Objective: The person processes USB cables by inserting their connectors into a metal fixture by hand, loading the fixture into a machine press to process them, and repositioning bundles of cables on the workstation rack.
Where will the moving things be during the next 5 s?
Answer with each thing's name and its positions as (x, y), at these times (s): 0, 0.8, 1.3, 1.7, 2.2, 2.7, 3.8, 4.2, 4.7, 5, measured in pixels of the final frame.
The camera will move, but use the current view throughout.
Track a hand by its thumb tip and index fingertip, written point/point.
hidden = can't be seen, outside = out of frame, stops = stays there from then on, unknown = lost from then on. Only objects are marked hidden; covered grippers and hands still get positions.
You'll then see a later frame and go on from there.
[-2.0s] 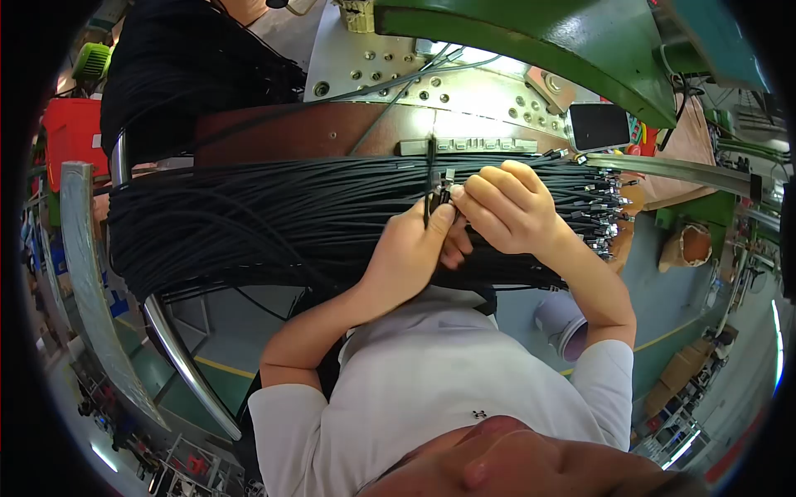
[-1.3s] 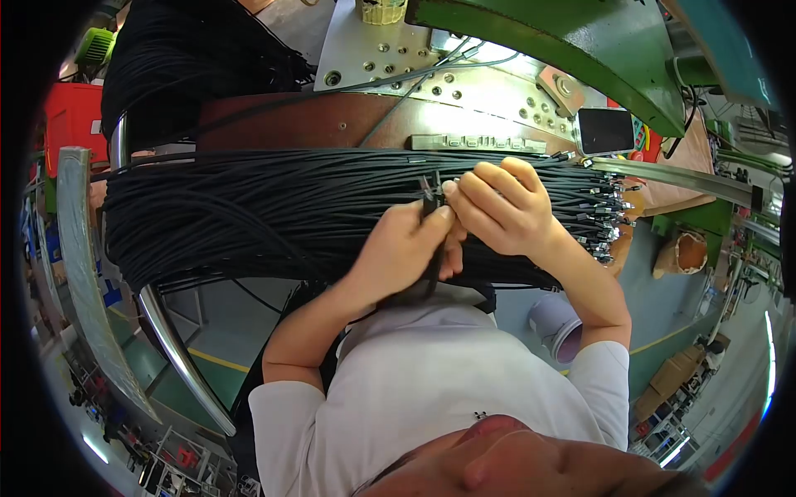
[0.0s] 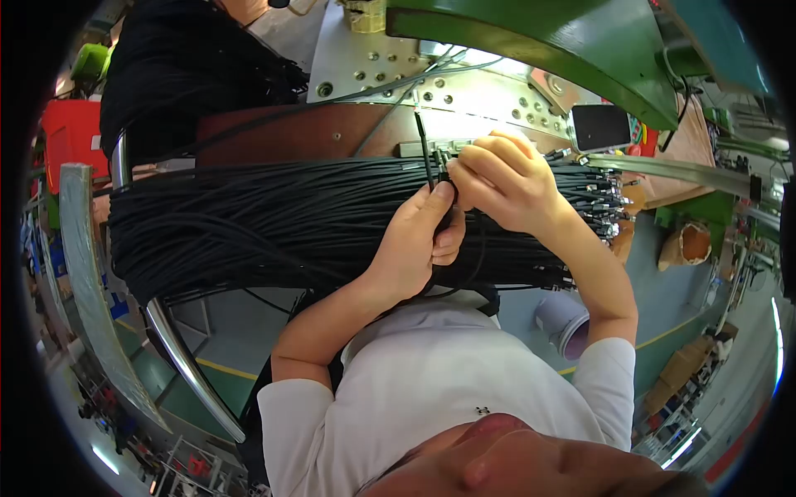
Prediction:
slotted metal fixture bar: hidden hidden hidden hidden hidden hidden hidden hidden (482, 66) (482, 92)
bunch of black USB cables: (443, 221) (445, 229) (476, 235) (484, 230) (491, 234) (495, 237) (481, 243) stops
bunch of black USB cables: (371, 97) (371, 97) (371, 97) (371, 97) (371, 97) (371, 97) (417, 96) (410, 83) (183, 127) (187, 73)
black plastic molding runner: hidden hidden hidden hidden hidden hidden hidden hidden (482, 79) (482, 102)
left hand: (441, 188)/(462, 207) (435, 184)/(460, 198) (334, 181)/(417, 165) (506, 212)/(510, 255) (519, 217)/(513, 265) (523, 218)/(515, 264) (479, 60)/(472, 75) (474, 82)/(471, 90) (144, 78)/(180, 102) (137, 25)/(124, 31)
right hand: (466, 172)/(461, 162) (478, 166)/(462, 152) (512, 148)/(506, 134) (504, 157)/(497, 152) (504, 154)/(501, 152) (520, 148)/(519, 142) (541, 122)/(537, 111) (538, 57)/(534, 54) (503, 83)/(507, 71) (507, 110)/(508, 88)

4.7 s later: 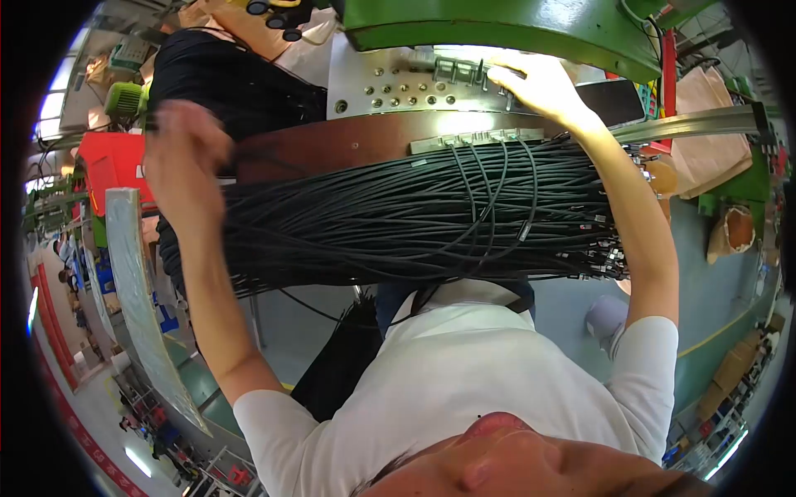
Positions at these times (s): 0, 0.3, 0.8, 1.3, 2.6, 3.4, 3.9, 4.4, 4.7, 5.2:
slotted metal fixture bar: (458, 61) (478, 91) stops
bunch of black USB cables: (485, 224) (485, 224) (485, 224) (485, 224) (442, 169) (443, 144) (443, 144) (443, 144) (443, 144) (405, 137)
bunch of black USB cables: (218, 143) (221, 105) hidden hidden hidden hidden hidden hidden hidden hidden
black plastic molding runner: (463, 73) (475, 100) stops
left hand: (183, 106)/(212, 122) (168, 67)/(157, 72) (266, 105)/(252, 111) (365, 131)/(359, 142) (456, 55)/(451, 50) (384, 298)/(381, 280) (368, 262)/(368, 254) (396, 304)/(390, 296) (516, 225)/(519, 196) (387, 97)/(393, 72)
right hand: (490, 75)/(496, 64) (496, 97)/(493, 78) (483, 140)/(478, 126) (490, 143)/(484, 128) (508, 70)/(514, 57) (638, 275)/(647, 265) (557, 273)/(569, 255) (565, 307)/(564, 297) (537, 136)/(527, 118) (529, 116)/(518, 99)

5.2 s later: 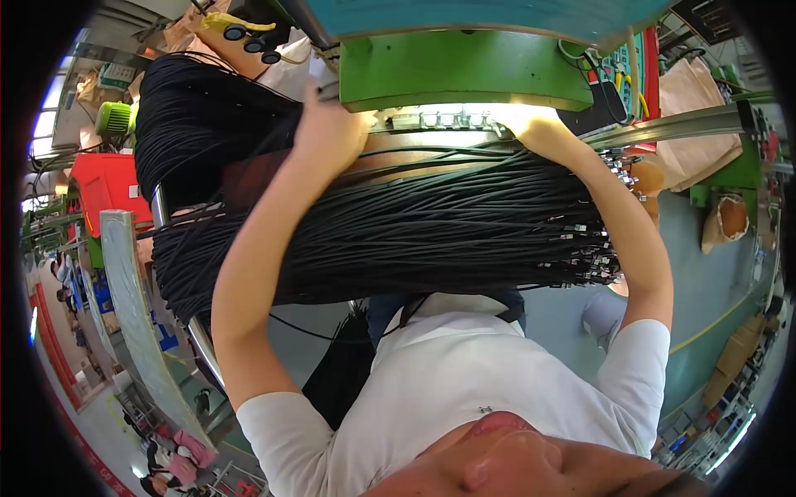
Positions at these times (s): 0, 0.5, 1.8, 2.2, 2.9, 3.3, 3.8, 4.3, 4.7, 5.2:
slotted metal fixture bar: (442, 117) (467, 141) (476, 153) (467, 152) hidden hidden (442, 160) stops
bunch of black USB cables: (386, 154) (338, 168) stops
bunch of black USB cables: hidden hidden hidden hidden hidden (527, 248) (439, 234) (428, 202) (431, 209) (415, 213)
black plastic molding runner: (445, 123) (464, 136) hidden hidden hidden hidden hidden hidden hidden hidden
left hand: (363, 118)/(368, 94) (419, 164)/(418, 145) (406, 184)/(393, 170) (411, 183)/(402, 179) (464, 196)/(440, 189) (556, 243)/(556, 257) (451, 230)/(469, 238) (432, 207)/(452, 206) (428, 200)/(449, 202) (396, 207)/(413, 197)
right hand: (505, 127)/(494, 111) (505, 136)/(513, 128) (556, 204)/(563, 168) (510, 149)/(504, 135) (576, 192)/(567, 174) (595, 180)/(585, 153) (492, 156)/(481, 145) (475, 152)/(466, 138) (447, 187)/(441, 185) (455, 167)/(444, 163)

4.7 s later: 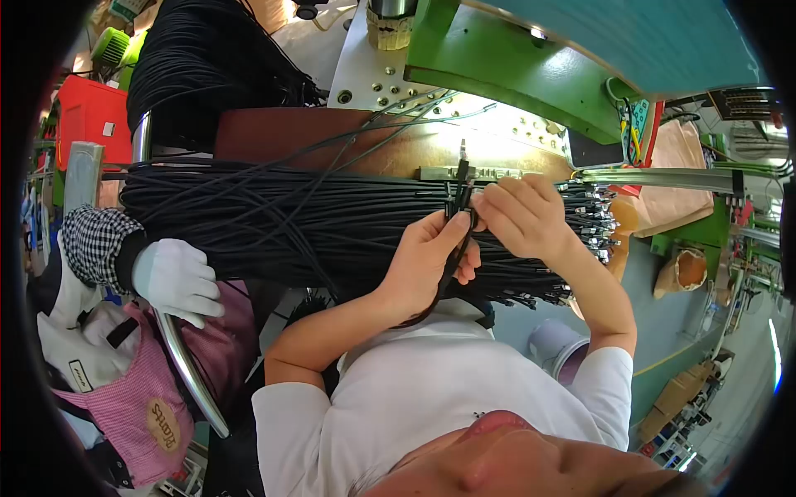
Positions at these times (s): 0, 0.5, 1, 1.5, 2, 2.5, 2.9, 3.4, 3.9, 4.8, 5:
bunch of black USB cables: (342, 149) (342, 149) (342, 149) (342, 149) (342, 149) (342, 149) (342, 149) (342, 149) (342, 149) (418, 107) (449, 133)
bunch of black USB cables: (458, 224) (431, 221) (433, 221) (435, 239) (468, 223) (483, 237) (497, 221) (494, 242) (517, 230) (476, 241) (476, 241)
left hand: (458, 215)/(475, 221) (424, 213)/(441, 207) (434, 211)/(456, 216) (435, 211)/(452, 208) (484, 219)/(497, 224) (479, 237)/(486, 240) (470, 200)/(484, 212) (501, 229)/(501, 242) (510, 241)/(490, 239) (445, 87)/(436, 71) (494, 82)/(497, 106)
right hand: (478, 206)/(477, 204) (473, 185)/(465, 179) (473, 183)/(466, 173) (488, 180)/(483, 171) (492, 209)/(488, 192) (525, 180)/(526, 169) (512, 187)/(506, 175) (511, 202)/(498, 199) (552, 170)/(550, 162) (514, 175)/(513, 169) (547, 112)/(540, 98)

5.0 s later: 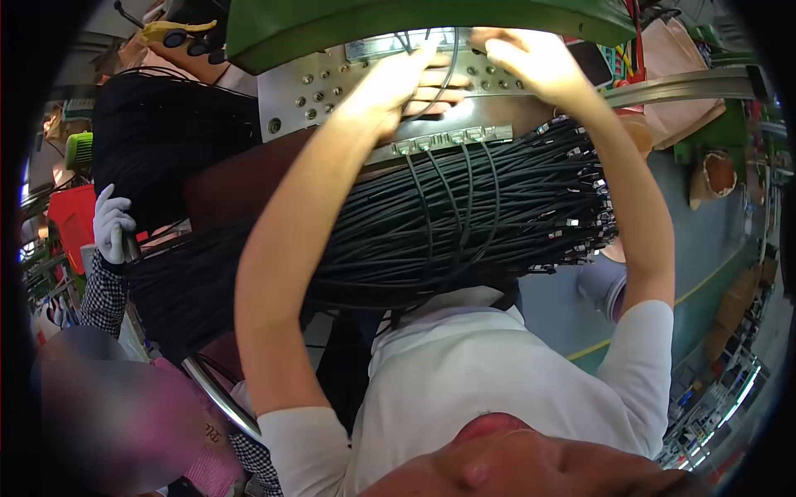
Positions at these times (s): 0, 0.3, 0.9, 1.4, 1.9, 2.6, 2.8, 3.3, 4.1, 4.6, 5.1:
slotted metal fixture bar: hidden hidden (393, 80) (431, 67) (431, 67) (431, 67) (431, 67) (431, 67) (431, 67) (431, 67) (443, 75)
slotted metal fixture bar: (443, 142) (443, 142) (443, 142) (429, 150) hidden hidden hidden hidden hidden hidden hidden
bunch of black USB cables: (417, 109) (409, 115) (93, 194) hidden hidden hidden hidden hidden hidden hidden hidden
bunch of black USB cables: (460, 230) (460, 230) (460, 230) (458, 225) (409, 154) (401, 174) (398, 175) (398, 175) (398, 175) (398, 175) (362, 170)
black plastic molding runner: hidden hidden (408, 93) (409, 116) (409, 116) (409, 116) (409, 116) (409, 116) (409, 116) (409, 116) hidden
right hand: (492, 52)/(479, 39) (450, 39)/(455, 43) (439, 85)/(439, 74) (444, 136)/(436, 126) (448, 45)/(447, 34) (454, 54)/(457, 38) (462, 54)/(465, 41) (686, 195)/(686, 179) (550, 248)/(552, 225) (666, 201)/(662, 182) (614, 148)/(604, 128)

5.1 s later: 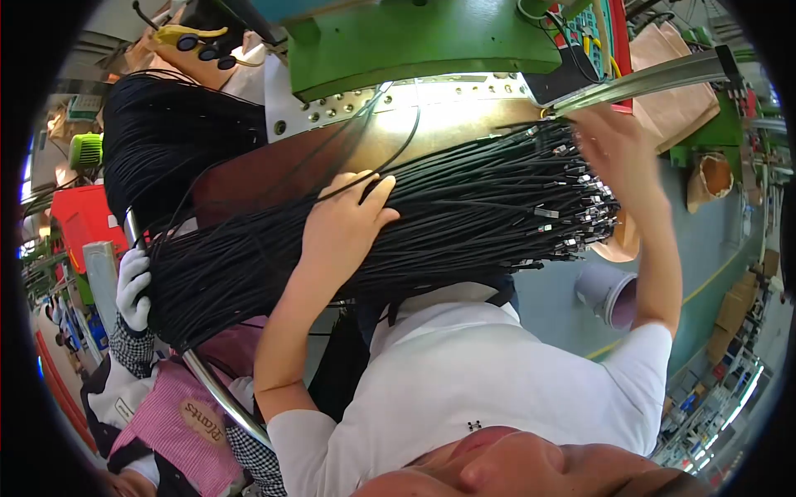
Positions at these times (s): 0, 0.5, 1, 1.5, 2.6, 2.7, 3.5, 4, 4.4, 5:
slotted metal fixture bar: (433, 81) (443, 88) (439, 125) (450, 148) stops
bunch of black USB cables: hidden hidden (566, 233) (465, 256) (378, 228) (372, 229) (397, 205) (428, 208) (434, 228) (420, 200)
left hand: (396, 212)/(384, 174) (391, 221)/(386, 204) (571, 235)/(574, 259) (472, 264)/(484, 269) (397, 217)/(422, 225) (370, 219)/(401, 224) (398, 195)/(416, 200) (442, 209)/(460, 227) (444, 224)/(464, 240) (427, 185)/(444, 204)
right hand: (586, 138)/(576, 120) (440, 98)/(440, 83) (484, 125)/(476, 106) (536, 136)/(520, 136) (463, 137)/(459, 127) (439, 158)/(433, 147) (441, 153)/(431, 149) (437, 175)/(427, 164) (450, 162)/(440, 158) (456, 156)/(448, 148)

